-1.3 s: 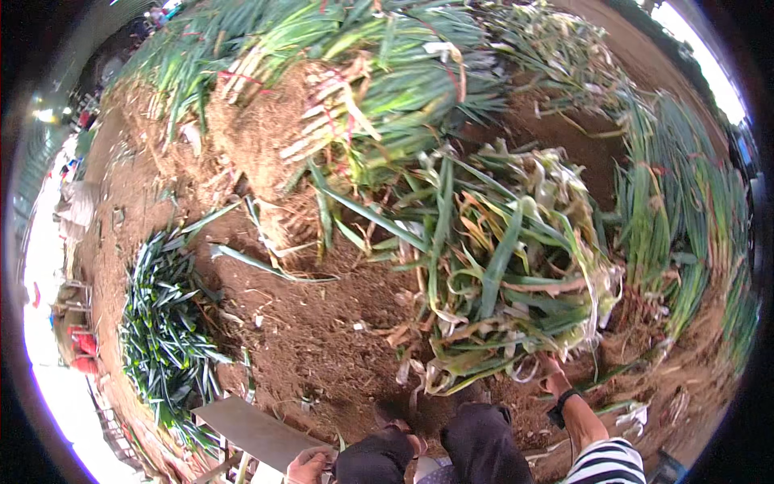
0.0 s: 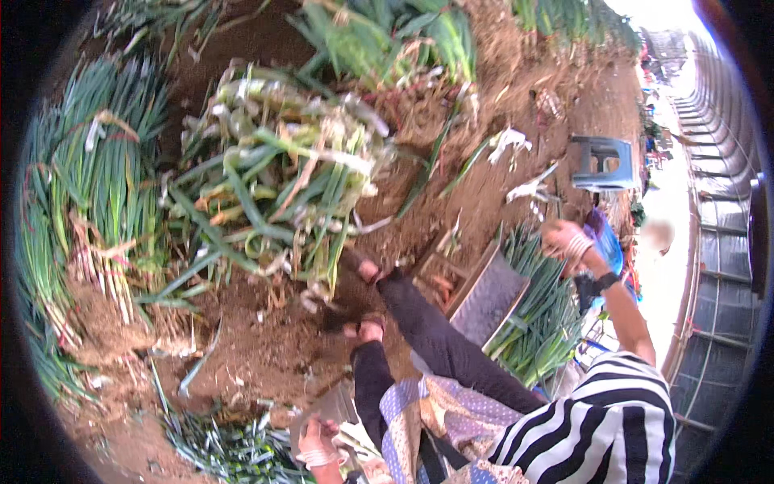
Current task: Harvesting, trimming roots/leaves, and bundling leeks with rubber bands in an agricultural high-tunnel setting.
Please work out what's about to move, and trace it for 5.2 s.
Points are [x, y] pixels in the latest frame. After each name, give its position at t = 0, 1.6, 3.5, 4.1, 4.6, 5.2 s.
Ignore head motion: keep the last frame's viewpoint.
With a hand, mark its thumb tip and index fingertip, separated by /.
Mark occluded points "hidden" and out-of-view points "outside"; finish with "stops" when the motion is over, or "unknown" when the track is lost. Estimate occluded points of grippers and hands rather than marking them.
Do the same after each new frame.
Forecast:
heap of leek leaf trimmings: [278, 179] [278, 179] [280, 142] [208, 8] [220, 2] [220, 2]
left hand: [310, 419]/[317, 419] [196, 280]/[192, 288] [206, 163]/[213, 165] unknown
right hand: [543, 237]/[539, 233] [431, 215]/[430, 226] [329, 174]/[329, 175] outside [273, 101]/[281, 101] [349, 89]/[351, 86]

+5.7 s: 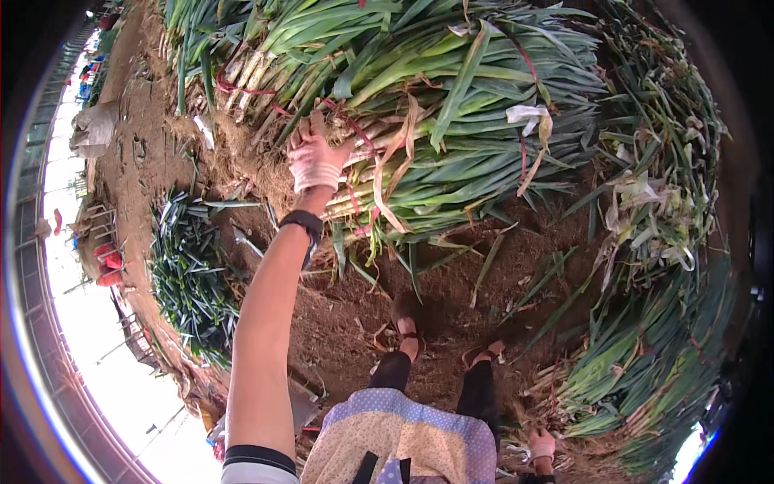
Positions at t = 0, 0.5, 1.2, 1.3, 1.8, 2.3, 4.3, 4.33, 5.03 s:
bundle of untrimmed leeks: [429, 97] [429, 93] [443, 117] [446, 129] [452, 158] [456, 151] [322, 275] [307, 271] [303, 315]
red plastic tie strip: [353, 126] [356, 124] [403, 191] [410, 215] [430, 266] [424, 256] [291, 245] [278, 248] [352, 328]
left hand: [350, 147]/[313, 112] [357, 140]/[325, 108] [429, 228]/[376, 201] [429, 252]/[387, 237] [450, 296]/[408, 279] [456, 287]/[425, 280] [396, 355]/[406, 351] [393, 356]/[403, 351] [361, 371]/[367, 374]
right hand: [533, 429]/[534, 431] [520, 454]/[515, 455] [505, 462]/[506, 461] [511, 450]/[508, 449] [583, 236]/[587, 217] [512, 69]/[509, 50] [279, 337]/[281, 330] [260, 340]/[262, 329] [367, 355]/[371, 341]

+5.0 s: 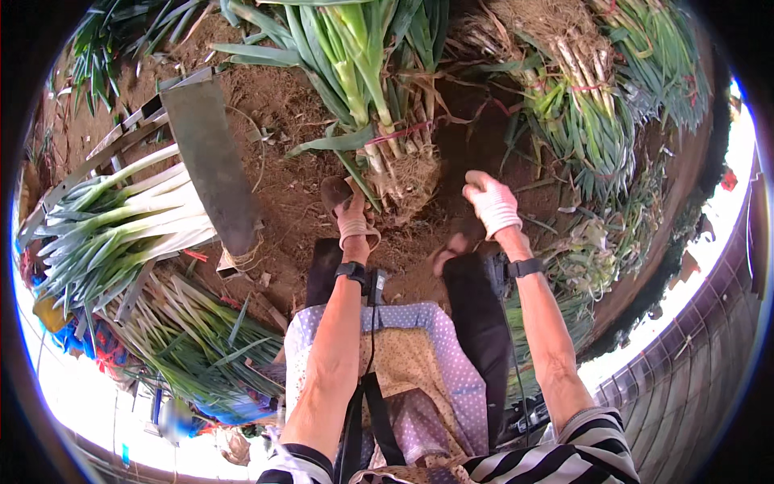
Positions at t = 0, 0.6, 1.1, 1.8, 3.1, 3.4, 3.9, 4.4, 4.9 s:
bundle of untrimmed leeks: [369, 67] [368, 48] [384, 44] [384, 53] [379, 58] [379, 55] [380, 57] [384, 58] [383, 68]
red plastic tie strip: [402, 132] [428, 118] [428, 118] [428, 118] [414, 113] [408, 113] [406, 103] [437, 142] [452, 157]
left hand: [362, 191]/[365, 199] [372, 179]/[367, 172] [414, 136]/[419, 128] [411, 139]/[414, 137] [404, 144]/[404, 139] [406, 145]/[404, 138] [408, 146]/[407, 139] [404, 145]/[404, 139] [412, 153]/[411, 143]
right hand: [469, 185]/[472, 172] [450, 160]/[452, 153] [466, 113]/[457, 124] [478, 148]/[483, 140] [438, 108]/[447, 96] [435, 98]/[450, 83] [433, 98]/[440, 93] [468, 148]/[461, 141] [495, 172]/[506, 163]

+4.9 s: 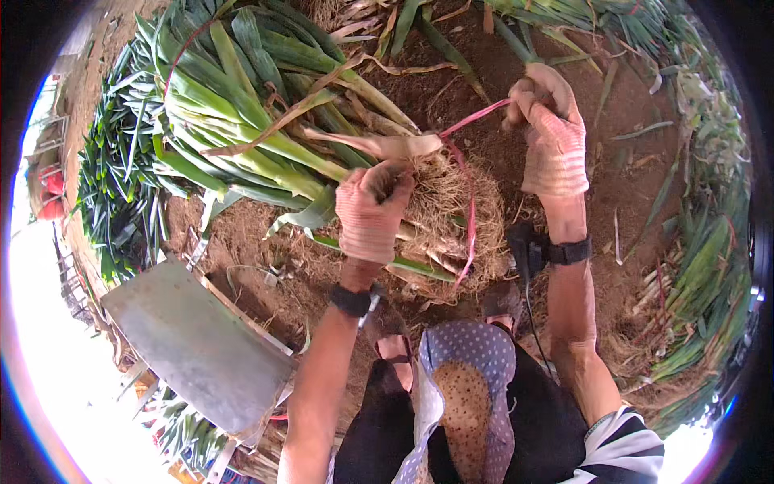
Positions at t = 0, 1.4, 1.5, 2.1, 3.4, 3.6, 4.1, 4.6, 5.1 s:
bundle of untrimmed leeks: [284, 127] [237, 139] stops
red plastic tie strip: [457, 139] outside outside outside [180, 468] hidden hidden hidden hidden
left hand: [413, 181]/[401, 170] outside outside outside outside outside outside [283, 393]/[298, 384] [260, 395]/[279, 388]
right hand: [526, 99]/[529, 75] [680, 316]/[680, 296] [680, 319]/[679, 297] [661, 329]/[662, 305] [602, 353]/[603, 335] [594, 362]/[596, 347] [521, 310]/[520, 287] [397, 189]/[393, 164] [453, 171]/[438, 133]

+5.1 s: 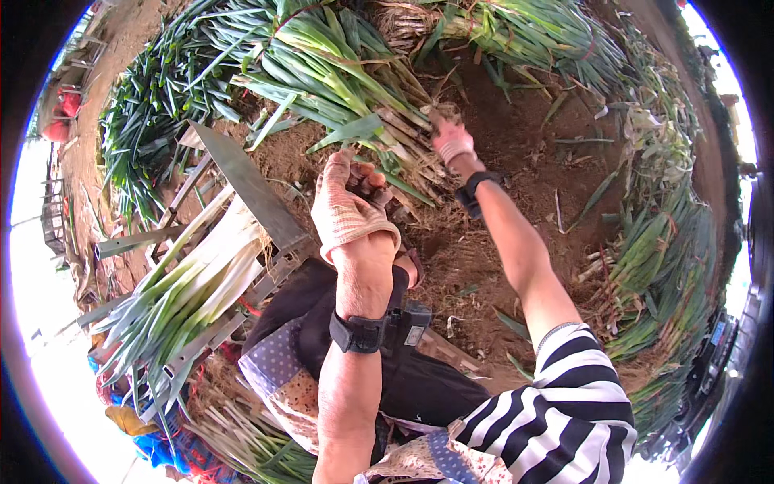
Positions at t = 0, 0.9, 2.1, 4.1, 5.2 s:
single leek: hidden hidden [363, 101] [572, 212] [454, 113]
left hand: [331, 160]/[341, 162] [362, 152]/[370, 154] [354, 153]/[361, 157] [563, 220]/[564, 197] [393, 133]/[425, 183]
right hand: [432, 139]/[425, 117] [438, 179]/[452, 168] [412, 162]/[429, 156] [581, 346]/[600, 352] [518, 256]/[535, 244]

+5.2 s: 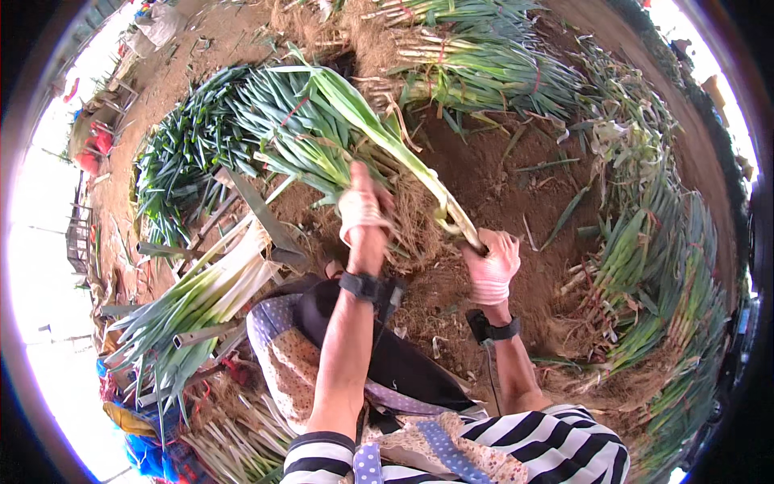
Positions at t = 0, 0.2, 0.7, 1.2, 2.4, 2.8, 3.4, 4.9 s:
single leek: [393, 145] [393, 189] [367, 174] [383, 200] [402, 196] [407, 209] [373, 216] [381, 195]
peeled outer leek leaf: hidden hidden [393, 175] [510, 273] [471, 320] stops
pale leek skin strip: hidden hidden hidden hidden [471, 294] [523, 383] [496, 367] [496, 367]
left hand: [351, 162]/[376, 194] [334, 149]/[361, 147] [346, 157]/[365, 147] [330, 154]/[370, 157] [378, 141]/[373, 142] [318, 147]/[342, 148] [277, 171]/[335, 160] [297, 174]/[337, 171]
right hand: [463, 247]/[476, 234] [471, 287]/[485, 277] [401, 215]/[418, 181] [506, 320]/[510, 319] [485, 328]/[483, 325] [531, 409]/[533, 408] [472, 247]/[473, 228] [507, 303]/[518, 275]

